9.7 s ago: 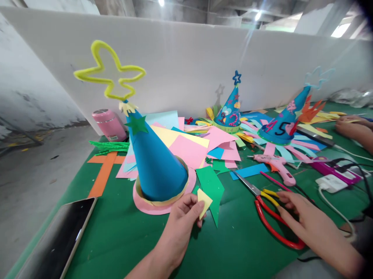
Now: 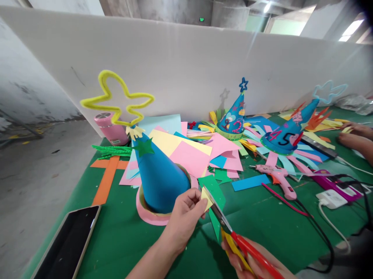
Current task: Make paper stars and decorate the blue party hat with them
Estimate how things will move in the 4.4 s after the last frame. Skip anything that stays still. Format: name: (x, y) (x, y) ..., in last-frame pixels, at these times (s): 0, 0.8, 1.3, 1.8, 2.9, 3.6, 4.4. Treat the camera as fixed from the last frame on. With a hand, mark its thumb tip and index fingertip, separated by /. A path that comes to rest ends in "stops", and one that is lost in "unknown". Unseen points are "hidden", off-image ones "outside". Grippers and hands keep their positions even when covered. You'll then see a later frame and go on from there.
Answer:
small folded yellow paper: (206, 199) (207, 201) (209, 204) (208, 206) (210, 210) (212, 212) (214, 209)
scissors with red and yellow handles: (234, 239) (235, 240) (235, 239) (235, 238) (234, 240) (236, 238) (260, 210)
left hand: (209, 197)/(205, 209) (211, 200)/(207, 211) (215, 202)/(208, 213) (210, 196)/(205, 209) (211, 199)/(204, 212) (213, 201)/(207, 214) (213, 202)/(210, 213)
right hand: (248, 253)/(225, 248) (245, 263)/(227, 248) (250, 255)/(228, 246) (250, 258)/(227, 243) (245, 256)/(223, 255) (246, 255)/(228, 240) (261, 219)/(262, 201)

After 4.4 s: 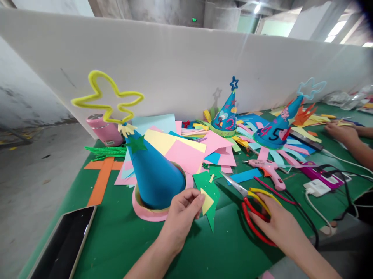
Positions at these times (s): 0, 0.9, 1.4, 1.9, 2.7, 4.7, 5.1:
small folded yellow paper: (206, 201) (193, 222) (176, 210) (181, 213) (217, 230) (201, 210) (197, 201)
left hand: (206, 194)/(203, 205) (191, 228)/(194, 234) (176, 216)/(178, 214) (180, 219)/(183, 222) (213, 232)/(217, 230) (196, 210)/(200, 220) (197, 205)/(200, 213)
right hand: (253, 210)/(254, 194) (212, 179)/(212, 176) stops

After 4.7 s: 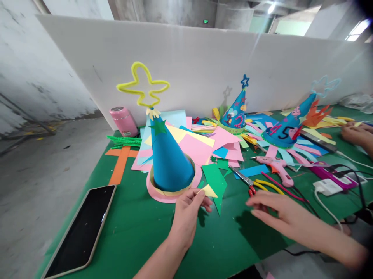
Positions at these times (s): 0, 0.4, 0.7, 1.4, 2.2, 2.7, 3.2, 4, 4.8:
small folded yellow paper: (209, 191) (205, 184) (206, 192) (202, 194) (203, 192) (203, 194) (201, 194) (204, 195) (204, 200)

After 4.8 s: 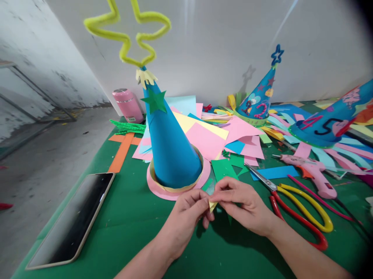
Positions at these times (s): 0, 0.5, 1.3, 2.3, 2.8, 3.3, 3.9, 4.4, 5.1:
small folded yellow paper: (213, 205) (214, 204) (215, 201) (209, 193) stops
left hand: (212, 197)/(213, 208) (215, 201)/(215, 204) (217, 202)/(218, 214) (214, 200)/(217, 196) (212, 200)/(215, 195) (211, 197)/(215, 199) stops
right hand: (222, 201)/(206, 200) (224, 201)/(207, 199) (216, 202)/(214, 204) (215, 197)/(213, 191) (214, 195)/(213, 196) (215, 194)/(214, 198) (214, 193)/(214, 200) stops

